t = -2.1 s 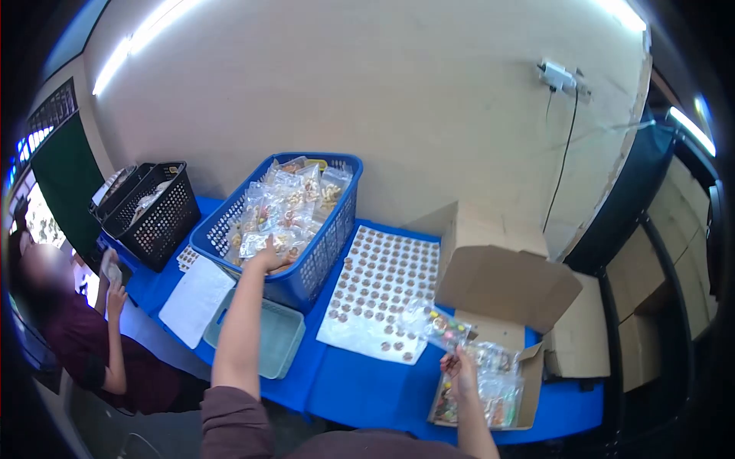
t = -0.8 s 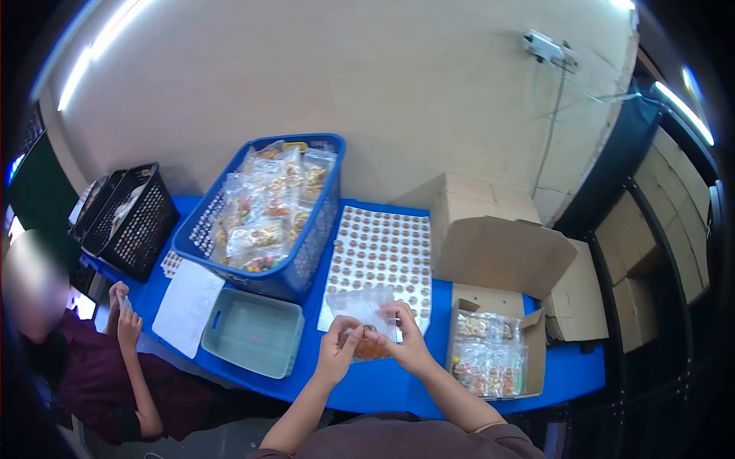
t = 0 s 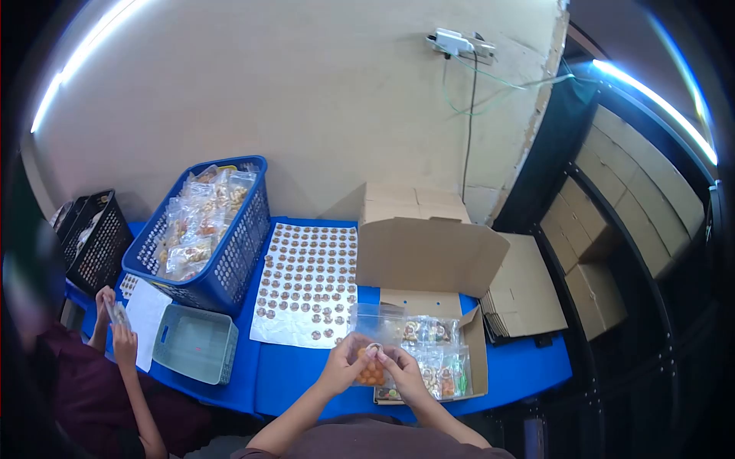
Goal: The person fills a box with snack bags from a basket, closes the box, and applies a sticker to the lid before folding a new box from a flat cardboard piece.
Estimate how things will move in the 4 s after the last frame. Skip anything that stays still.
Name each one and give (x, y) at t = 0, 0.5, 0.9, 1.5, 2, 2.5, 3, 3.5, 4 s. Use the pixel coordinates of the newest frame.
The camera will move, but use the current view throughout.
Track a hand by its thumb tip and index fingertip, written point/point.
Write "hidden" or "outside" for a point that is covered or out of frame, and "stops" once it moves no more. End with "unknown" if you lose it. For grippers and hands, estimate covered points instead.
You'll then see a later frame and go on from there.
clear bag of orange snacks: (373, 349) (359, 340) (359, 348) (370, 360) (358, 372) (363, 344) (372, 367) (370, 359) (359, 379)
left hand: (373, 352)/(371, 345) (352, 343)/(353, 337) (356, 349)/(352, 343) (360, 359)/(364, 355) (343, 354)/(354, 352) (347, 372)/(347, 340) (372, 389)/(369, 370) (340, 355)/(348, 357) (356, 371)/(361, 357)
right hand: (380, 357)/(374, 350) (365, 345)/(363, 344) (360, 357)/(361, 344) (386, 334)/(378, 337) (373, 355)/(366, 354) (374, 360)/(366, 344) (369, 366)/(378, 338) (384, 352)/(369, 349) (366, 359)/(370, 338)

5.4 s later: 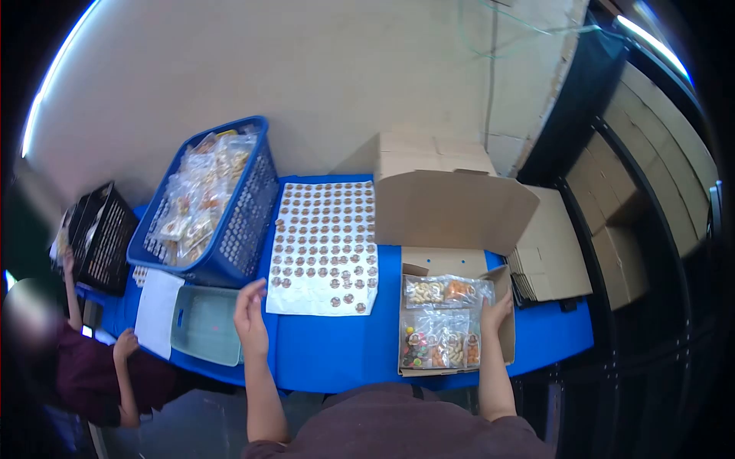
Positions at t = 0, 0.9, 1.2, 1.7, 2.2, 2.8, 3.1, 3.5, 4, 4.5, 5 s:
clear bag of dark and colorful candies: hidden hidden (198, 237) (331, 322) (400, 342) (395, 334) (397, 336) (390, 342) (400, 342) (387, 350) (392, 331)
left hand: (254, 293)/(262, 283) (197, 238)/(200, 234) (192, 233)/(196, 229) (296, 290)/(300, 287) (388, 348)/(385, 320) (391, 344)/(394, 328) (392, 342)/(397, 331) (384, 347)/(388, 336) (404, 370)/(398, 341) (374, 334)/(381, 330) (399, 350)/(392, 322)
right hand: (487, 299)/(509, 288) (504, 314)/(515, 294) (503, 312)/(513, 295) (457, 300)/(453, 292) (409, 340)/(396, 330) (405, 338)/(402, 321) (406, 345)/(404, 326) (394, 351)/(395, 328) (407, 334)/(406, 329) (404, 344)/(397, 341) (394, 343)/(392, 326)

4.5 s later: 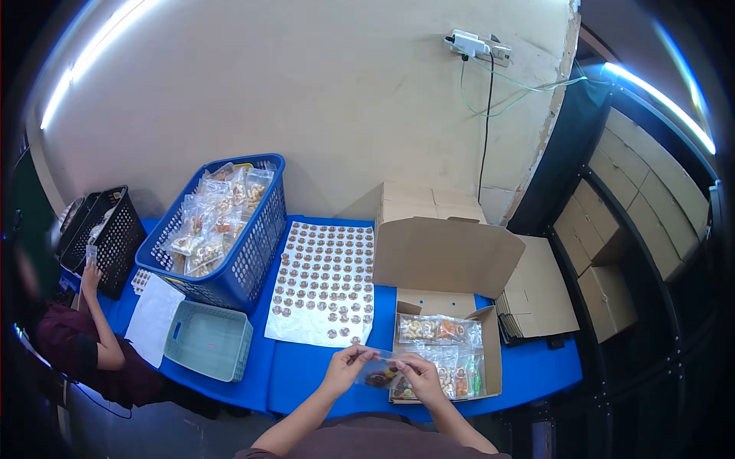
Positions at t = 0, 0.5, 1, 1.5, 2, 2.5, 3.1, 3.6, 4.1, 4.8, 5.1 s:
clear bag of dark and colorful candies: (382, 369) (386, 353) (382, 374) (391, 351) (402, 368) (389, 353) (485, 364) (479, 375) (470, 375) (475, 377) (478, 373)
left hand: (371, 355)/(377, 352) (394, 369)/(387, 346) (376, 352)/(384, 350) (390, 363)/(388, 344) (385, 356)/(397, 347) (391, 366)/(388, 348) (371, 355)/(379, 347) (376, 360)/(385, 357) (385, 371)/(391, 365) (331, 337)/(337, 329) (219, 257)/(213, 242)
right hand: (398, 365)/(391, 363) (389, 363)/(388, 348) (398, 349)/(391, 348) (396, 354)/(393, 343) (410, 347)/(406, 344) (396, 356)/(393, 347) (489, 348)/(498, 343) (483, 361)/(493, 356) (478, 363)/(490, 356) (484, 371)/(495, 358) (498, 370)/(501, 369)

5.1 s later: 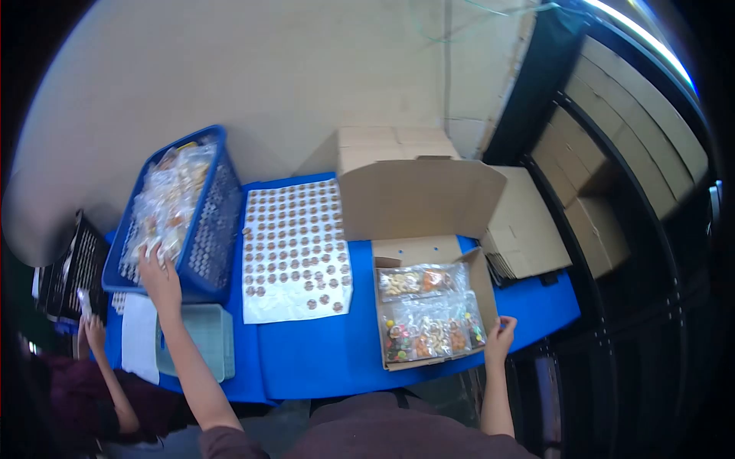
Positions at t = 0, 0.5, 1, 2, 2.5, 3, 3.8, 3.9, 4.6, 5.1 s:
clear bag of white oblong snacks: hidden hidden hidden (136, 217) (247, 273) (334, 301) (367, 325) (372, 324) (386, 349) (390, 327)
left hand: (170, 260)/(160, 245) (137, 282)/(122, 252) (151, 282)/(141, 277) (123, 254)/(125, 249) (151, 292)/(154, 285) (345, 322)/(343, 308) (362, 333)/(365, 325) (368, 332)/(371, 324) (373, 342)/(369, 339) (387, 351)/(378, 317)
right hand: (495, 320)/(498, 319) (447, 300)/(458, 285) (264, 253)/(262, 233) (151, 238)/(148, 222) (261, 300)/(262, 289) (354, 338)/(357, 315) (378, 337)/(370, 325) (385, 334)/(377, 321) (392, 342)/(386, 338) (387, 347)/(384, 317)

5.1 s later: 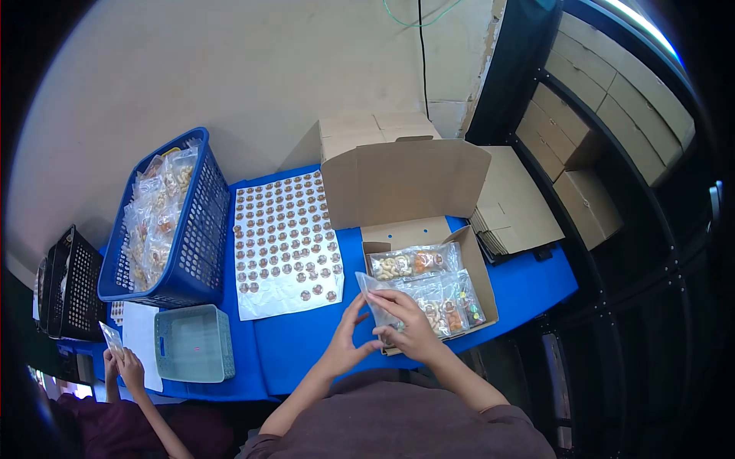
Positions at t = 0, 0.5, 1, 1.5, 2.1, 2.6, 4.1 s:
clear bag of dark and colorful candies: (471, 303) (471, 303) (471, 303) (471, 303) (471, 303) (471, 303) (426, 271)
clear bag of white oblong snacks: (380, 308) (371, 320) (356, 307) (304, 351) (293, 356) (328, 353) (317, 320)
left hand: (379, 332)/(368, 299) (358, 318)/(365, 312) (370, 338)/(358, 310) (310, 351)/(310, 344) (296, 355)/(302, 343) (344, 367)/(312, 332) (279, 307)/(291, 306)
right hand: (378, 328)/(372, 297) (378, 308)/(374, 306) (362, 323)/(356, 306) (321, 332)/(313, 334) (305, 355)/(297, 340) (338, 328)/(333, 329) (452, 276)/(457, 275)

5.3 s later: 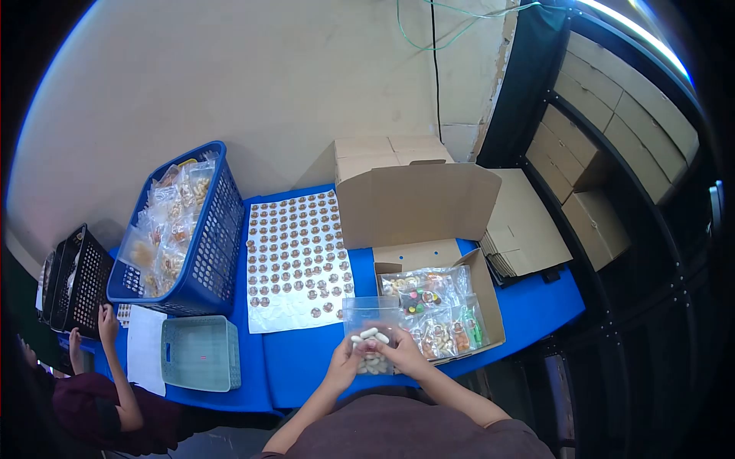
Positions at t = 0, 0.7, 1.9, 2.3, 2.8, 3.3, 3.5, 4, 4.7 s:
clear bag of white oblong snacks: (372, 337) (495, 287) (469, 312) (457, 329) hidden hidden hidden hidden hidden
clear bag of pale yellow snacks: hidden hidden hidden hidden (172, 267) (172, 267) (172, 267) (157, 281) (147, 222)
left hand: (366, 343)/(370, 332) (331, 336)/(328, 314) (211, 320)/(205, 305) (143, 289)/(146, 287) (140, 300)/(141, 303) (137, 298)/(141, 299) (139, 298)/(143, 297) (141, 299)/(147, 301) (141, 299)/(147, 301)
right hand: (374, 339)/(370, 322) (493, 289)/(496, 286) (471, 312)/(480, 296) (402, 291)/(409, 273) (189, 311)/(182, 297) (165, 254)/(169, 240) (152, 258)/(169, 245) (162, 289)/(171, 279) (159, 184)/(176, 180)

